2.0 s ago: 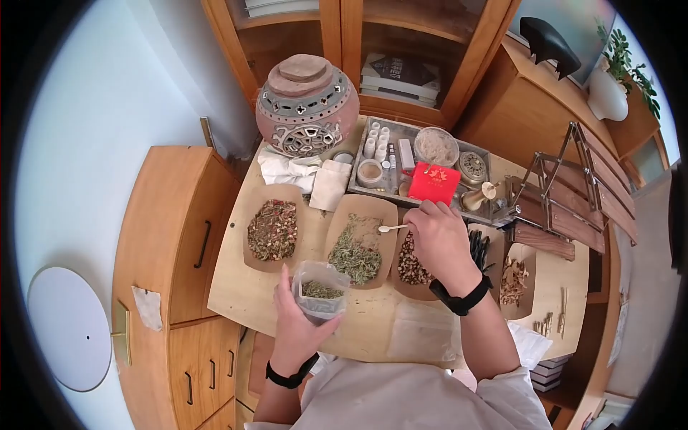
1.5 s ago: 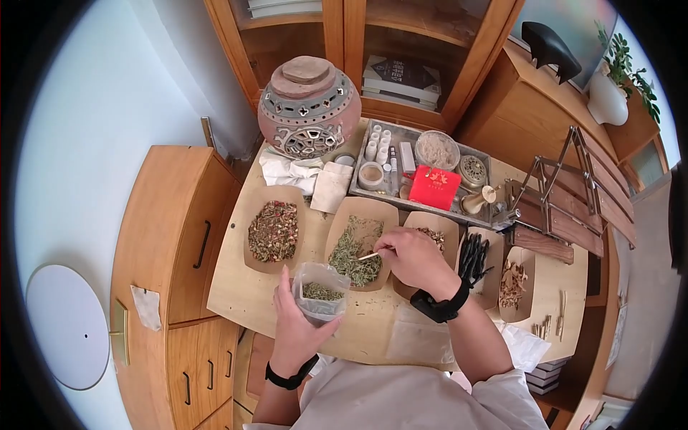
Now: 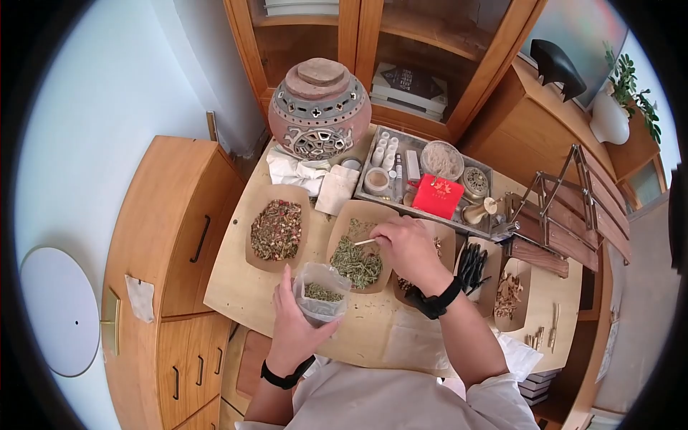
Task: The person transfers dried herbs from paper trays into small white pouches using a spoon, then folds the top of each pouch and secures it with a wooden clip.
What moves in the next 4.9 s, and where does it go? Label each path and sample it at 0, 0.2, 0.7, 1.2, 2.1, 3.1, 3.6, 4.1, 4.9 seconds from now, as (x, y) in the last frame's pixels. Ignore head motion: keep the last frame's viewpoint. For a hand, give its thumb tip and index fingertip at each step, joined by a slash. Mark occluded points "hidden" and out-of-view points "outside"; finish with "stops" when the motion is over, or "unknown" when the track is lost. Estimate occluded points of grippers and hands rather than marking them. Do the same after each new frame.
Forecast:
small pale spoon: (367, 242) (365, 251) (369, 254) (360, 263) (368, 257) (379, 247) (382, 252) (397, 232) (376, 256)
right hand: (381, 239)/(378, 237) (378, 247)/(375, 247) (381, 253)/(377, 249) (385, 265)/(380, 259) (391, 263)/(388, 259) (403, 250)/(397, 247) (404, 251)/(399, 248) (418, 239)/(412, 235) (391, 255)/(388, 252)

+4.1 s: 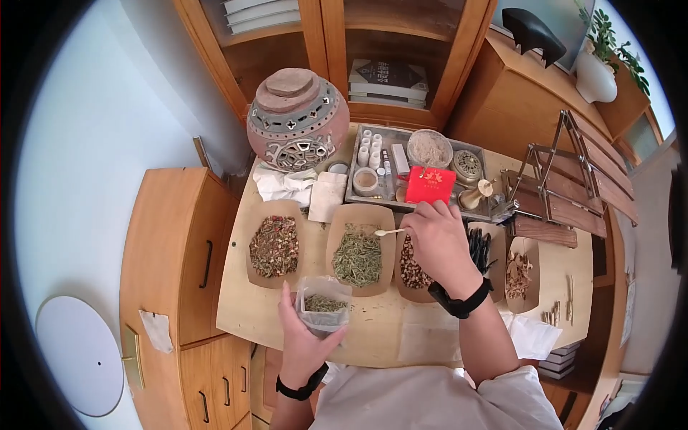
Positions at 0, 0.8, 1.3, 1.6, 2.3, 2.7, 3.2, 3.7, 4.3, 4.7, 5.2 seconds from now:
translucent white herb pouch: (324, 305) (325, 304) (324, 302) (325, 302) (325, 302) (324, 302) (307, 284) (319, 233) (325, 310) stops
small pale spoon: (392, 231) (375, 258) (338, 301) (393, 238) (372, 264) (355, 271) (366, 253) (375, 251) (394, 237) (379, 228) (368, 253)
right hand: (415, 235)/(407, 231) (390, 254)/(387, 252) (363, 288)/(359, 284) (412, 238)/(409, 236) (386, 261)/(385, 260) (376, 270)/(370, 267) (396, 261)/(393, 254) (408, 262)/(401, 252) (419, 238)/(415, 235) (401, 226)/(397, 224) (381, 248)/(377, 249)

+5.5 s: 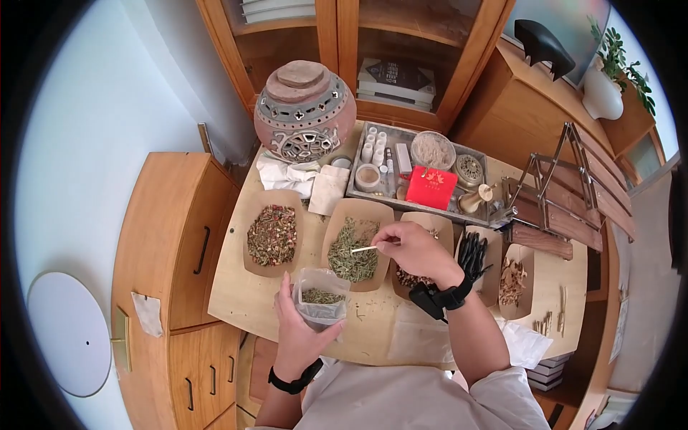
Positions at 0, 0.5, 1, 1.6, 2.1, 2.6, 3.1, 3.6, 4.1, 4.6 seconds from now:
small pale spoon: (365, 248) (341, 274) (391, 228) (367, 257) (372, 253) (337, 278) (387, 243) (371, 260) (372, 254) (364, 254)
right hand: (379, 248)/(377, 246) (365, 267)/(358, 265) (410, 231)/(406, 228) (382, 254)/(378, 254) (386, 251)/(381, 250) (366, 275)/(359, 272) (408, 242)/(403, 240) (386, 258)/(383, 256) (388, 254)/(382, 251) (387, 263)/(379, 256)

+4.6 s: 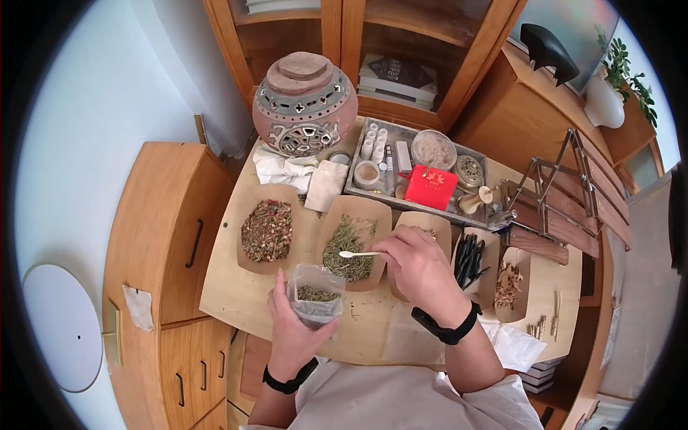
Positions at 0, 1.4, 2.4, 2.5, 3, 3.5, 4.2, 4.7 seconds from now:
small pale spoon: (362, 254) (366, 249) (365, 251) (364, 250) (367, 248) (364, 237) (361, 250) (367, 249)
right hand: (385, 264)/(377, 256) (392, 247)/(382, 245) (379, 250)/(376, 250) (377, 250)/(374, 248) (381, 248)/(377, 246) (387, 241)/(383, 235) (376, 247)/(372, 247) (379, 249)/(375, 247)

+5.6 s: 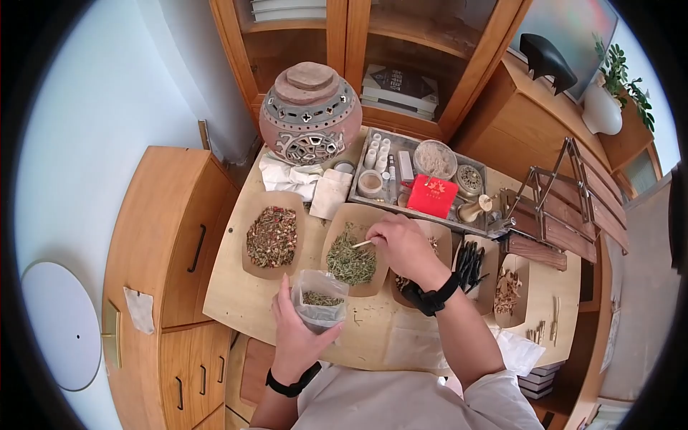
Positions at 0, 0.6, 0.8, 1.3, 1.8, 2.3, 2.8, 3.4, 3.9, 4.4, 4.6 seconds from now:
small pale spoon: (363, 244) (366, 256) (369, 255) (389, 239) (363, 266) (365, 265) (382, 229) (357, 258) (362, 261) (384, 231) (365, 251)
right hand: (378, 236)/(375, 235) (379, 253)/(377, 251) (382, 255)/(378, 254) (410, 238)/(406, 236) (378, 263)/(374, 264) (380, 266)/(376, 263) (399, 232)/(396, 229) (374, 252)/(370, 251) (377, 262)/(373, 259) (402, 234)/(398, 233) (386, 246)/(381, 245)

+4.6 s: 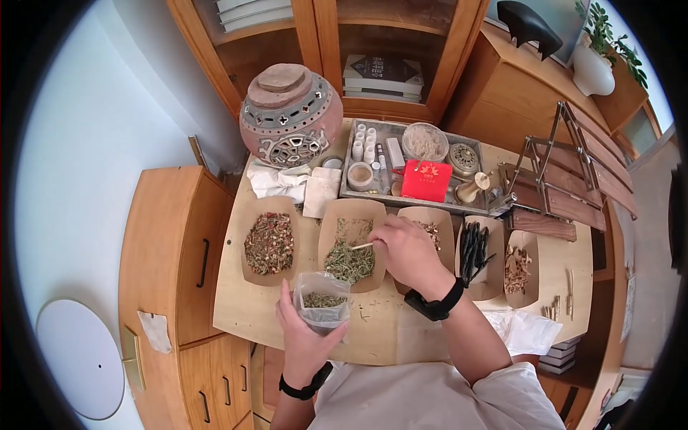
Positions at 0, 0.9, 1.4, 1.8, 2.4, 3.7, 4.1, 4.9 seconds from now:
small pale spoon: (362, 246) (335, 294) (564, 314) (562, 311) (558, 307) (371, 256) (349, 263) (361, 258)
right hand: (383, 238)/(378, 238) (363, 292)/(355, 283) (521, 325)/(507, 339) (565, 407)/(567, 394) (510, 318)/(509, 320) (386, 252)/(383, 253) (376, 259)/(374, 256) (378, 255)/(374, 252)

